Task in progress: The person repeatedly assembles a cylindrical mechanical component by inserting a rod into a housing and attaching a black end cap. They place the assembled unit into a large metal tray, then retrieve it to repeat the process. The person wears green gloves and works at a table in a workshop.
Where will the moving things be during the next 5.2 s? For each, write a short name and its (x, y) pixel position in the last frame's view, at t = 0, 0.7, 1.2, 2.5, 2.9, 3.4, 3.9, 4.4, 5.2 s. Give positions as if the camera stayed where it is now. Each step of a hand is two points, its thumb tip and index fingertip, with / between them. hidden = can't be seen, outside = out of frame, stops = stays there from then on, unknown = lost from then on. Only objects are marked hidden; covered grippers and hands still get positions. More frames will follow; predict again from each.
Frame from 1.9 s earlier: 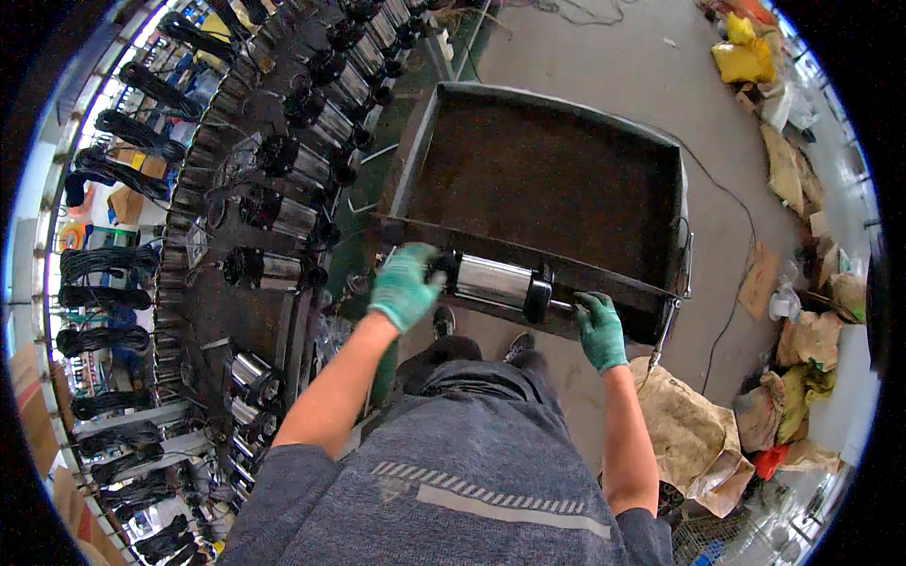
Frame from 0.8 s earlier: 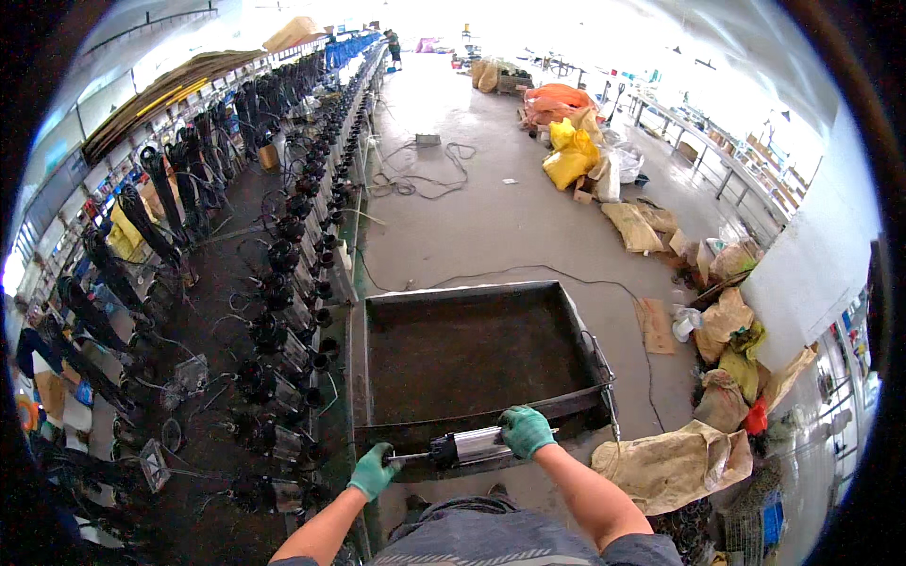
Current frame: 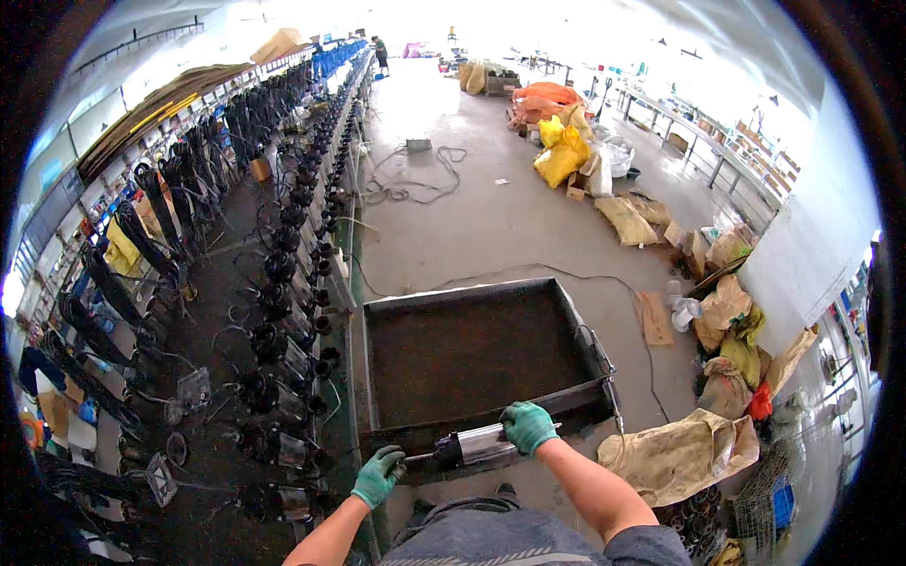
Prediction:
black-handled screwdriver: (408, 458) (406, 458) (405, 459) (373, 437) stops
left hand: (400, 464)/(399, 453) (403, 472)/(401, 455) (399, 454)/(398, 451) (356, 466)/(351, 461) (453, 469)/(442, 436) (460, 467)/(448, 434) stops
right hand: (503, 423)/(505, 419) (504, 422)/(505, 419) (505, 422)/(506, 418) (506, 419)/(507, 415) (544, 396)/(545, 390) (549, 426)/(541, 423) (540, 433)/(538, 435) (536, 431)/(544, 440) (542, 437)/(527, 427)

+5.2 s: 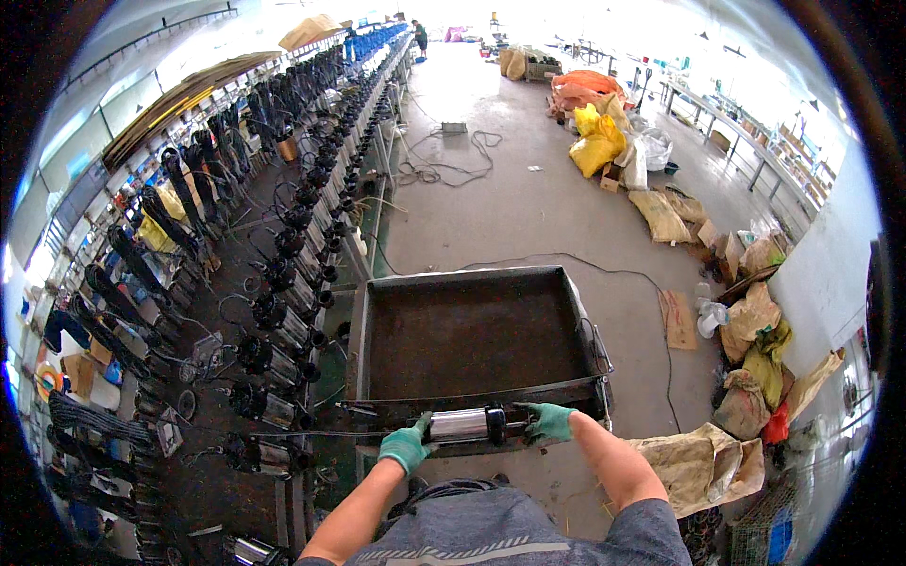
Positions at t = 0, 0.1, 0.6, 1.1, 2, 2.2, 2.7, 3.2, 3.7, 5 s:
steel pump motor with black end caps and cable: (459, 424) (459, 423) (460, 424) (460, 422) (525, 406) (523, 405) (521, 407) (513, 409) (460, 425) (347, 469)
dark metal socket tool: (521, 419) (522, 420) (523, 421) (534, 418) (601, 401) hidden hidden hidden hidden hidden
left hand: (436, 447)/(428, 412) (437, 446)/(429, 411) (436, 446)/(428, 411) (420, 429)/(417, 412) (434, 412)/(436, 394) (438, 416)/(441, 396) (442, 426)/(446, 405) (377, 407)/(379, 392) (331, 424)/(333, 412) (190, 491)/(180, 479)
right hand: (525, 431)/(513, 418) (526, 435)/(517, 423) (524, 415)/(518, 407) (541, 422)/(539, 414) (592, 414)/(598, 406) (564, 408)/(567, 402) (551, 402)/(555, 397) (551, 401)/(558, 394) (509, 411)/(519, 402) (416, 446)/(395, 444)

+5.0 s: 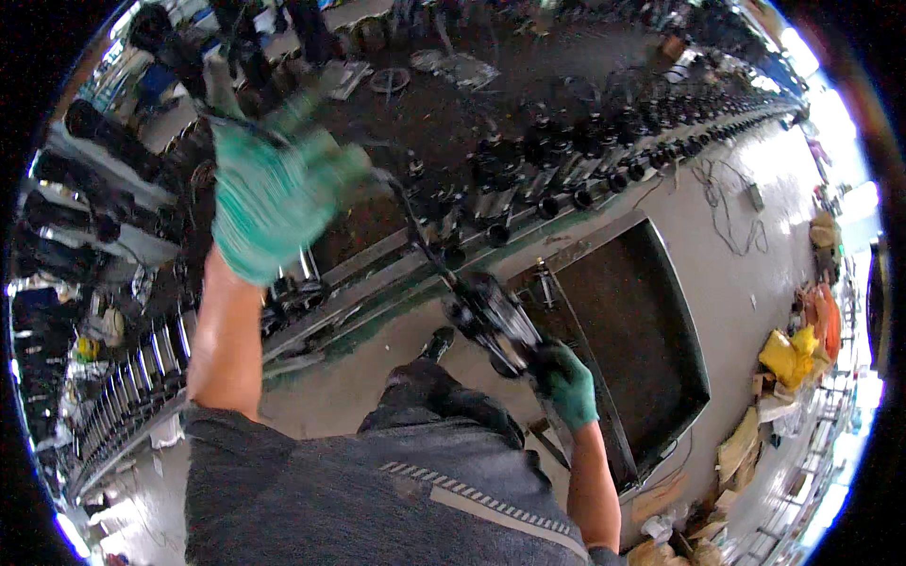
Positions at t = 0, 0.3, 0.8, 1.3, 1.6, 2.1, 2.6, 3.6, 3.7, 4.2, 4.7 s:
steel pump motor with black end caps and cable: (495, 325) (369, 252) (332, 238) stops
steel pump motor with black end caps and cable: (440, 212) (440, 212) (440, 212) (433, 209) (472, 260) (559, 379) (562, 385) (551, 360) stops
dark metal socket tool: hidden hidden hidden hidden hidden hidden hidden (607, 489) (617, 482) (581, 431) (578, 429)
left hand: (350, 184)/(357, 160) (258, 137)/(255, 122) (297, 184)/(290, 169) (421, 148)/(433, 168) (459, 215)/(462, 245) (536, 289)/(530, 307) (534, 322)/(516, 319) (540, 356)/(539, 320) stops
right hand: (551, 376)/(543, 355) (422, 297)/(413, 287) (376, 276)/(370, 266) (532, 337)/(525, 335) (528, 351)/(527, 341) (592, 420)/(599, 410) (595, 416)/(615, 412) (606, 492)/(602, 491) (615, 489)/(610, 486) (585, 438)/(590, 432) (595, 429)/(587, 423)

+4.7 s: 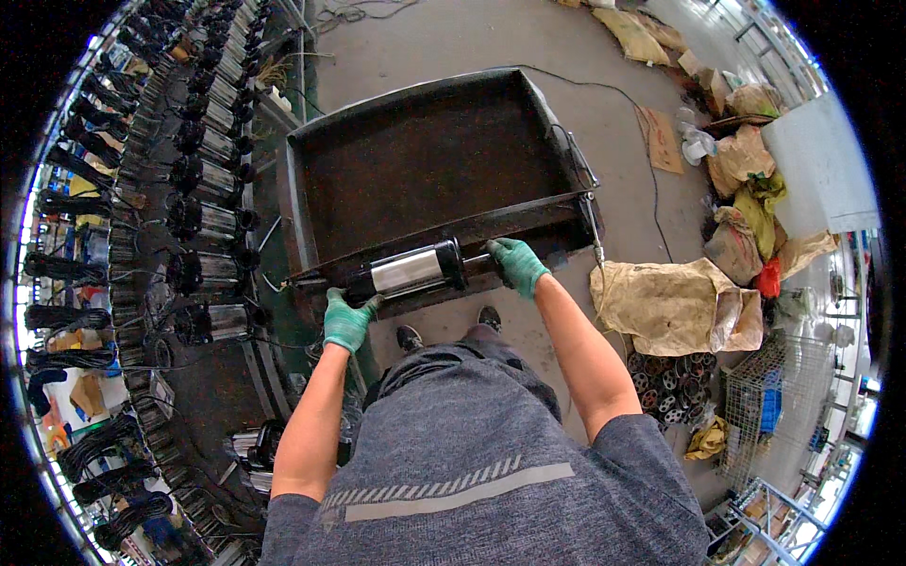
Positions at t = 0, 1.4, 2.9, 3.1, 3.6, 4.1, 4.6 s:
dark metal socket tool: (483, 263) (484, 263) (490, 259) (490, 258) (487, 259) (485, 259) (570, 231)
right hand: (488, 244)/(482, 248) (487, 241)/(491, 264) (506, 258)/(491, 244) (501, 258)/(492, 248) (498, 265)/(489, 247) (490, 254)/(486, 252) (554, 237)/(567, 224)

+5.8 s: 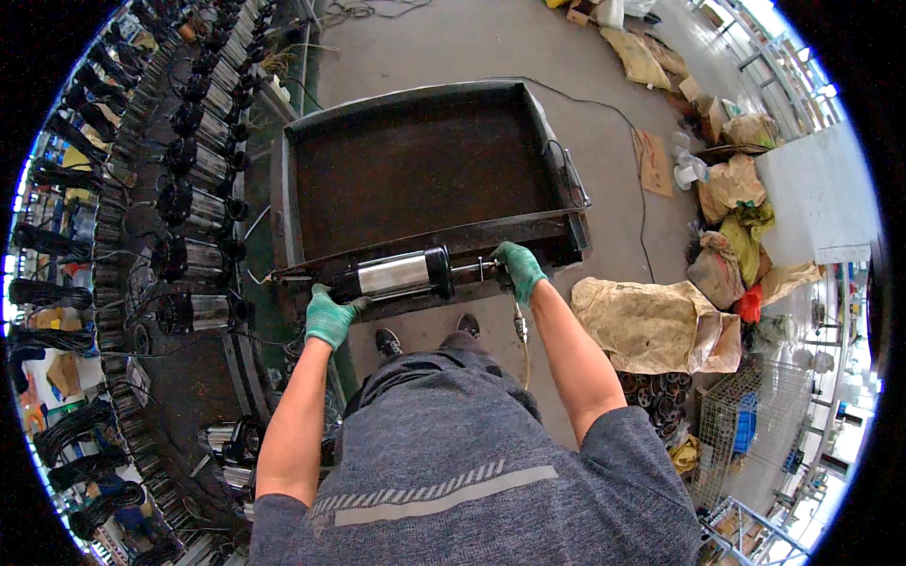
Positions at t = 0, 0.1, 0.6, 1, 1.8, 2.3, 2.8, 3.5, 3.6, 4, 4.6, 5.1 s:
steel pump motor with black end caps and cable: (392, 276) (394, 275) (394, 276) (394, 276) (403, 274) (410, 276) stops
black-handled screwdriver: (292, 279) (292, 279) (292, 279) (292, 279) (286, 280) (301, 284) (286, 301) (314, 293) stops
metal air nozzle with hose: (514, 307) (515, 307) (513, 307) (596, 262) (584, 254) stops
left hand: (366, 301)/(331, 289) (367, 301)/(330, 290) (366, 303)/(331, 290) (367, 300)/(331, 285) (311, 279)/(294, 281) (301, 282)/(295, 279) (291, 299)/(292, 300) (323, 298)/(326, 286) (325, 299)/(326, 284) (317, 294)/(328, 281) (331, 302)/(327, 286) (327, 304)/(331, 283)
right hand: (497, 249)/(495, 256) (496, 249)/(495, 257) (496, 250)/(495, 259) (584, 236)/(585, 234) (459, 216)/(466, 207) (425, 230)/(437, 229) (432, 227)/(445, 226) stops

